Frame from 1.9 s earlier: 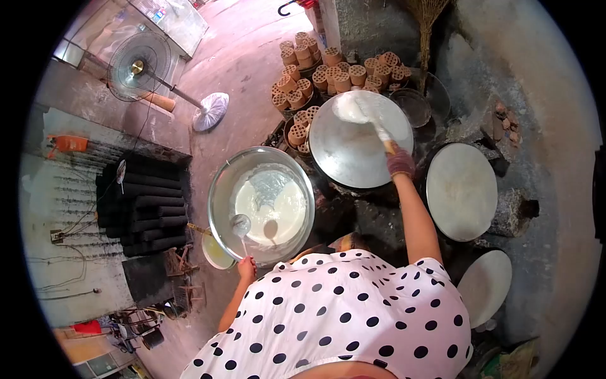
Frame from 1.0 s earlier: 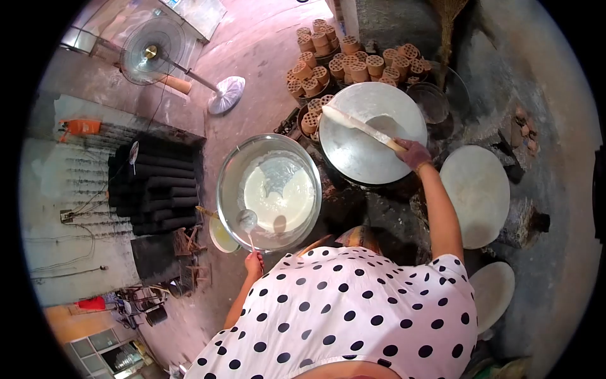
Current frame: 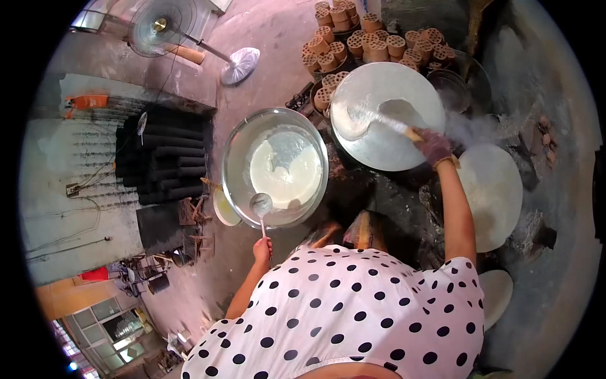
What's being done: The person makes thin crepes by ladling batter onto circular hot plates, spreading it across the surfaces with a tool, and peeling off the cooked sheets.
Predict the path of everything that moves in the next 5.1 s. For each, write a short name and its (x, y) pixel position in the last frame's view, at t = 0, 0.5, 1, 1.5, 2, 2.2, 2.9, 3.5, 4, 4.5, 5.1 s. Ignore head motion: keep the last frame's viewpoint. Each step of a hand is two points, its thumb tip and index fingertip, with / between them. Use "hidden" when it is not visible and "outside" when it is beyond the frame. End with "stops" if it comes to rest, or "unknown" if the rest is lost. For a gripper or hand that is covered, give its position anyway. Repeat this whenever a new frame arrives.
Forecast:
metal ladle: (262, 221) (256, 208) (239, 211) (246, 201) (256, 194) (260, 192) (275, 188) (271, 182) (272, 182) (279, 183) (305, 185)
long wooden spreader: (393, 124) (338, 141) (329, 149) (343, 166) (384, 182) (405, 175) (433, 148) (396, 137) (408, 161) (402, 140) (411, 131)
left hand: (265, 236)/(269, 240) (257, 225)/(260, 228) (239, 227)/(241, 231) (245, 216)/(248, 220) (255, 211)/(257, 214) (260, 208)/(263, 211) (273, 204)/(276, 208) (269, 199)/(273, 203) (269, 200)/(273, 205) (275, 203)/(279, 208) (296, 203)/(305, 201)
right hand: (419, 146)/(417, 129) (341, 166)/(343, 170) (327, 164)/(324, 172) (350, 191)/(345, 198) (384, 202)/(381, 208) (394, 198)/(396, 200) (435, 170)/(429, 177) (398, 171)/(404, 165) (404, 179)/(408, 169) (403, 160)/(408, 152) (414, 170)/(417, 161)

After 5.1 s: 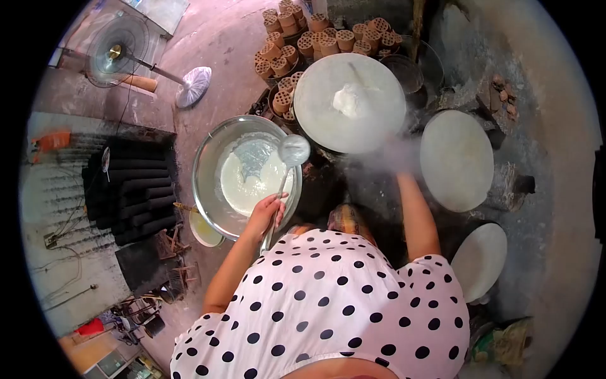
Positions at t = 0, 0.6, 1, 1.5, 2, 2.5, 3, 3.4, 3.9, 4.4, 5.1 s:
metal ladle: (284, 180) (314, 138) (296, 146) (313, 187) (387, 294) (381, 361) (379, 369) (382, 373) outside outside (335, 330)
long wooden spreader: (375, 112) (337, 142) (367, 156) (393, 162) (403, 308) (366, 360) (363, 371) (367, 373) outside outside (319, 331)
thin round crepe: hidden hidden hidden hidden (362, 378) (362, 378) (362, 374) outside outside outside hidden
left hand: (278, 200)/(286, 196) (317, 140)/(320, 145) (291, 155)/(304, 150) (302, 201)/(313, 197) (374, 299)/(377, 294) (371, 363)/(374, 359) (371, 371)/(374, 368) (375, 374)/(377, 372) outside outside/(369, 378) (323, 334)/(332, 330)
right hand: (385, 147)/(385, 139) (344, 175)/(345, 164) (365, 182)/(369, 170) (380, 177)/(383, 178) (376, 323)/(370, 316) outside outside outside outside outside outside

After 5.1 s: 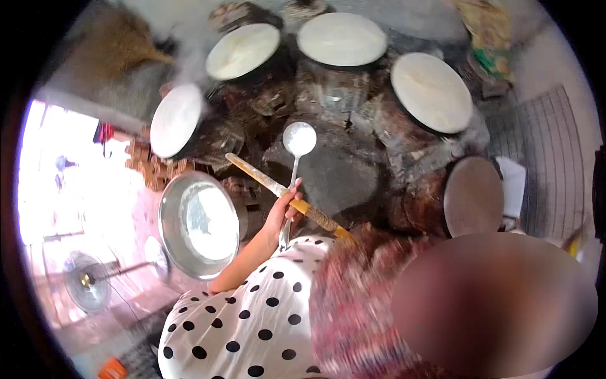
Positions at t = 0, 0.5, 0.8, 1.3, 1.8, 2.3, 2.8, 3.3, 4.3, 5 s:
metal ladle: (294, 176) (208, 206) (201, 213) (195, 249) (196, 250) (203, 254) (187, 261) (117, 313) (124, 295) (102, 286)
long wooden spreader: (289, 196) (212, 226) (201, 233) (203, 202) (208, 231) (219, 238) (207, 254) (123, 270) (138, 236) (104, 231)
left hand: (291, 191)/(299, 183) (210, 218)/(216, 209) (209, 228)/(213, 219) (199, 257)/(205, 252) (198, 254)/(202, 255) (206, 260)/(207, 260) (190, 265)/(192, 259) (122, 317)/(120, 307) (129, 303)/(130, 293) (105, 292)/(106, 281)
right hand: (353, 219)/(344, 208) (210, 251)/(210, 244) (188, 249)/(191, 243) (221, 217)/(222, 212) (211, 232)/(213, 229) (224, 237)/(222, 233) (224, 255)/(218, 252) (144, 267)/(131, 262) (154, 236)/(152, 228) (128, 232)/(119, 228)

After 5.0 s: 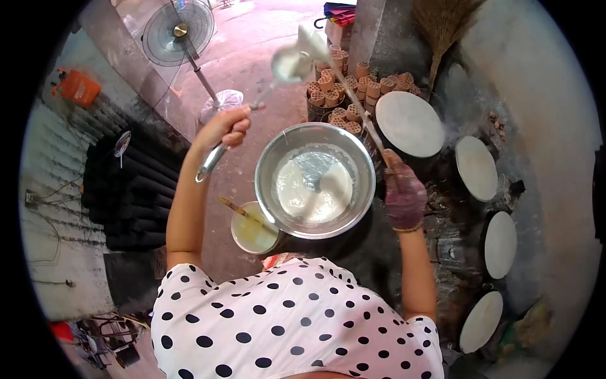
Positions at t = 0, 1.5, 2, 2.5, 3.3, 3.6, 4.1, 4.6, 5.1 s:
metal ladle: (256, 104) outside outside (460, 363) (463, 356) (462, 356) (458, 352) (454, 351) (448, 347)
long wooden spreader: (365, 118) outside outside outside outside outside outside outside outside
left hand: (249, 112)/(265, 111) outside outside (461, 358)/(456, 359) (463, 352)/(458, 354) (462, 352)/(457, 354) (458, 349)/(453, 349) (453, 350)/(448, 349) (446, 347)/(441, 345)
right hand: (385, 174)/(387, 158) outside outside outside outside outside outside outside outside

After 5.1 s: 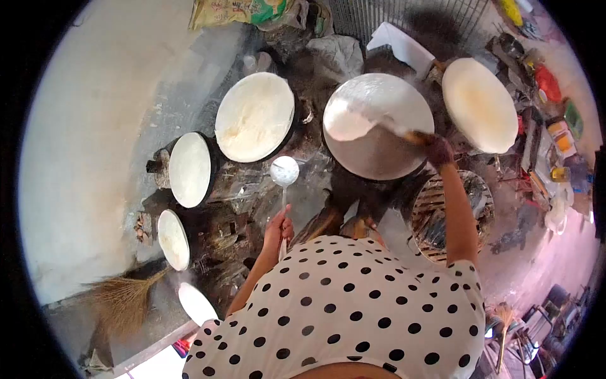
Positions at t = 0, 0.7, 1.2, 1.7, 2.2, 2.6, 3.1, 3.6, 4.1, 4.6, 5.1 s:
metal ladle: (284, 196) (277, 213) (251, 226) (244, 228) (271, 214) (283, 204) (281, 202) (295, 199) (343, 162) (298, 180) (210, 215)
long wooden spreader: (396, 131) (397, 161) (370, 167) (379, 180) (404, 170) (410, 169) (382, 150) (413, 148) (369, 160) (404, 162) (264, 129)
left hand: (283, 212)/(290, 207) (275, 226)/(283, 221) (250, 239)/(259, 237) (241, 240)/(251, 236) (266, 228)/(276, 223) (279, 217)/(288, 213) (275, 216)/(285, 212) (287, 211)/(299, 208) (344, 167)/(348, 167) (288, 189)/(301, 183) (212, 227)/(217, 218)
right hand: (414, 144)/(414, 132) (422, 184)/(422, 175) (357, 194)/(359, 197) (365, 203)/(368, 205) (397, 202)/(398, 206) (406, 200)/(407, 204) (382, 179)/(389, 170) (404, 175)/(409, 168) (369, 195)/(374, 186) (392, 183)/(396, 172) (277, 153)/(283, 143)

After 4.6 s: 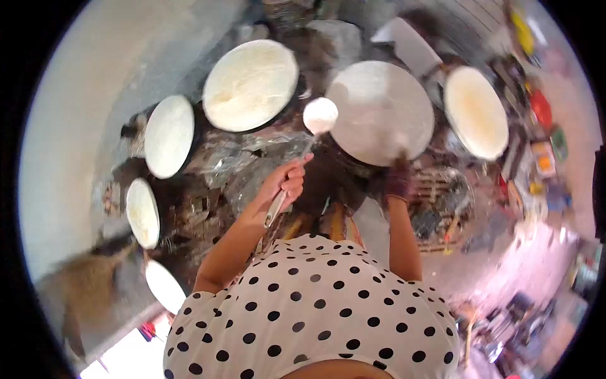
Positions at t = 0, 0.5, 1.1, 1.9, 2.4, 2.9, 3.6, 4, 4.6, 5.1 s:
metal ladle: (304, 153) (193, 185) (153, 179) (263, 75) (237, 104) (146, 239) (167, 293) (151, 291) (170, 156) (251, 93)
long wooden spreader: (401, 152) (264, 97) (186, 99) (512, 161) (491, 160) (217, 87) (137, 179) (119, 179) (504, 59) (454, 95)
thin round crepe: (250, 85) (250, 85) (220, 88) (485, 91) (477, 103) (164, 197) (164, 197) (164, 197) (164, 197) hidden
thin round crepe: (143, 213) (143, 213) (143, 213) (143, 213) (143, 213) (143, 213) (147, 214) (123, 217) (404, 46) (479, 99)
left hand: (293, 161)/(307, 156) (194, 199)/(200, 189) (152, 193)/(159, 184) (250, 86)/(265, 80) (224, 119)/(239, 110) (155, 253)/(155, 242) (170, 299)/(171, 292) (155, 297)/(155, 290) (164, 172)/(173, 162) (235, 106)/(249, 100)
right hand: (387, 170)/(392, 160) (275, 124)/(281, 114) (211, 101)/(215, 96) (494, 144)/(490, 153) (475, 144)/(476, 154) (210, 124)/(221, 117) (145, 186)/(152, 180) (127, 193)/(133, 188) (489, 70)/(498, 71) (471, 125)/(473, 125)

